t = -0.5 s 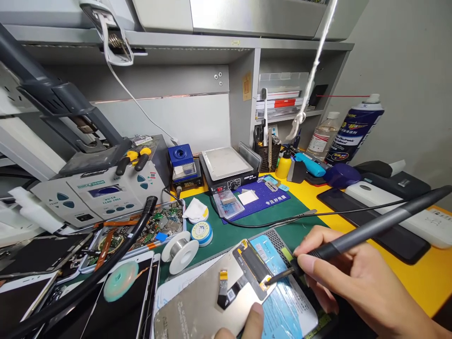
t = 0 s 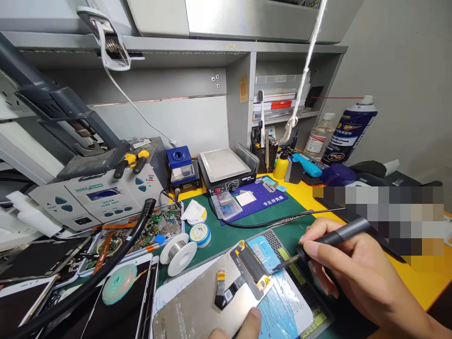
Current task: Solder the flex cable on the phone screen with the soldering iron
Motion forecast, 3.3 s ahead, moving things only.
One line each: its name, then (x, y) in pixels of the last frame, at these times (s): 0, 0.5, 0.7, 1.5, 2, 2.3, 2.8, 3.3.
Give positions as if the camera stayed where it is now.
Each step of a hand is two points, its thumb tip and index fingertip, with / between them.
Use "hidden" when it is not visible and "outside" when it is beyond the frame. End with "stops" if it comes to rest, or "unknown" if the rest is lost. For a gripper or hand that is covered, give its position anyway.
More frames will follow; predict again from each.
grey soldering iron: (326, 242) (328, 232) (323, 232) (308, 187) (315, 179) (310, 174) stops
phone screen with flex cable: hidden (220, 311) (217, 323) (221, 312) (241, 296) (259, 269) (182, 330) (252, 276)
right hand: (301, 239)/(306, 253) (305, 225)/(308, 242) (301, 227)/(309, 245) (270, 204)/(298, 223) (280, 186)/(295, 199) (281, 173)/(285, 189) (281, 173)/(281, 184) (281, 172)/(279, 183)

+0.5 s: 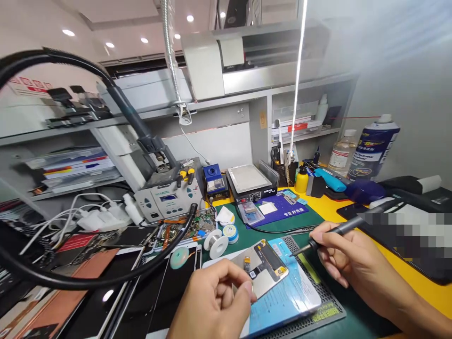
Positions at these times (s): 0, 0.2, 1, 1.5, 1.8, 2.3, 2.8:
grey soldering iron: (333, 234) (329, 233) (311, 196) (321, 191) (320, 187) stops
phone screen with flex cable: (247, 273) (246, 281) (248, 281) (262, 270) (276, 256) (224, 280) (270, 261)
left hand: (252, 281)/(252, 296) (231, 279)/(232, 298) (219, 274)/(217, 287) (259, 281)/(260, 290) (283, 274)/(283, 281) (286, 276)/(285, 281) (269, 264)/(273, 276)
right hand: (313, 227)/(318, 243) (309, 227)/(319, 244) (283, 207)/(304, 222) (293, 196)/(305, 206) (294, 186)/(298, 198) (295, 185)/(296, 195) (295, 185)/(294, 194)

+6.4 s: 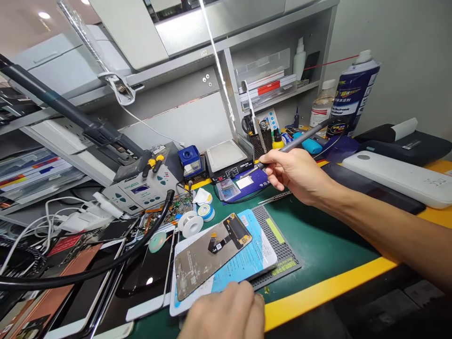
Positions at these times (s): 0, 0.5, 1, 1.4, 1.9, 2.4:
right hand: (258, 153)/(264, 166) (259, 151)/(265, 164) (261, 156)/(265, 164) (260, 162)/(264, 169) (255, 167)/(260, 175) (255, 167)/(259, 175)

